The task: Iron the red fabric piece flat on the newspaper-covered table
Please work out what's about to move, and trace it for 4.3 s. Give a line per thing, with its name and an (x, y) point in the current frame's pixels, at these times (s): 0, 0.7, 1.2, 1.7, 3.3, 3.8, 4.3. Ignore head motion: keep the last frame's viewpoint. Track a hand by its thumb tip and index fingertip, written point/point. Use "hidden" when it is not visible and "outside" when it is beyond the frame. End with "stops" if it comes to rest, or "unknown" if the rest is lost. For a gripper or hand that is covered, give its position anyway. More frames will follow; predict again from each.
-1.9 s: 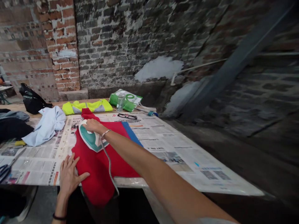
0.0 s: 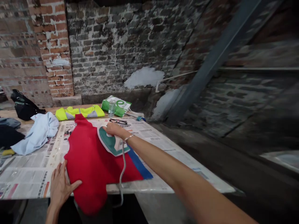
teal and white steam iron: (113, 141) (116, 137) (126, 169) (85, 140) (124, 153) (119, 146) (114, 140)
left hand: (76, 177)/(66, 160) (76, 178)/(66, 161) (78, 180)/(68, 162) (77, 178)/(67, 160) (76, 177)/(66, 160) (75, 178)/(66, 163) (78, 183)/(67, 164)
right hand: (103, 127)/(108, 129) (109, 124)/(113, 125) (112, 154)/(117, 152) (78, 130)/(81, 130) (111, 141)/(117, 138) unknown

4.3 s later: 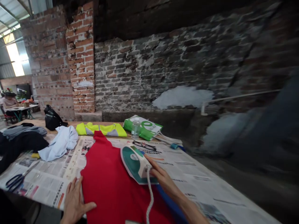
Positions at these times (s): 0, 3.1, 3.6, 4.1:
teal and white steam iron: (138, 165) (134, 173) (132, 167) (129, 162)
left hand: (92, 203)/(83, 178) (104, 204)/(102, 188) (102, 190)/(95, 174) (103, 191)/(96, 175)
right hand: (145, 167)/(140, 156) (138, 173)/(141, 161) unknown

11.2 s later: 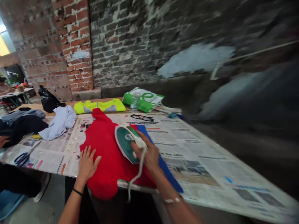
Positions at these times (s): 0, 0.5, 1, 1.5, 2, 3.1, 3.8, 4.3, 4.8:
teal and white steam iron: hidden (133, 159) (122, 139) (131, 138) (140, 155) hidden hidden (110, 158) (144, 163)
left hand: (99, 156)/(95, 149) (100, 157)/(95, 149) (98, 156)/(94, 149) (98, 156)/(94, 149) (99, 156)/(94, 149) (97, 155)/(91, 148) (98, 160)/(90, 148) (96, 176)/(82, 149) (95, 175)/(84, 152)

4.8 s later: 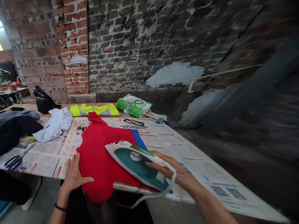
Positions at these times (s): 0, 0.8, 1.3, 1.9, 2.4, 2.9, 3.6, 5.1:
teal and white steam iron: (138, 164) (131, 153) (116, 135) (111, 156) (96, 145) (138, 171) (131, 144) (99, 138)
right hand: (143, 161)/(142, 157) (131, 150)/(135, 151) (117, 133)/(119, 133) (113, 152)/(113, 150) (97, 143)/(99, 143) (146, 169)/(144, 169) (134, 143)/(136, 144) (99, 136)/(101, 137)

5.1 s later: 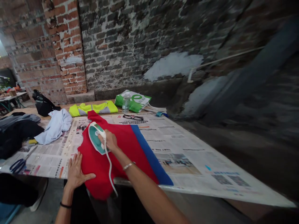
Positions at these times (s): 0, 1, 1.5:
teal and white steam iron: (99, 138) (116, 161) (135, 161)
left hand: (93, 174)/(83, 154) (92, 174)/(77, 150) (91, 172)/(79, 151)
right hand: (99, 135)/(101, 136) (126, 159)/(126, 156) (140, 157)/(145, 159)

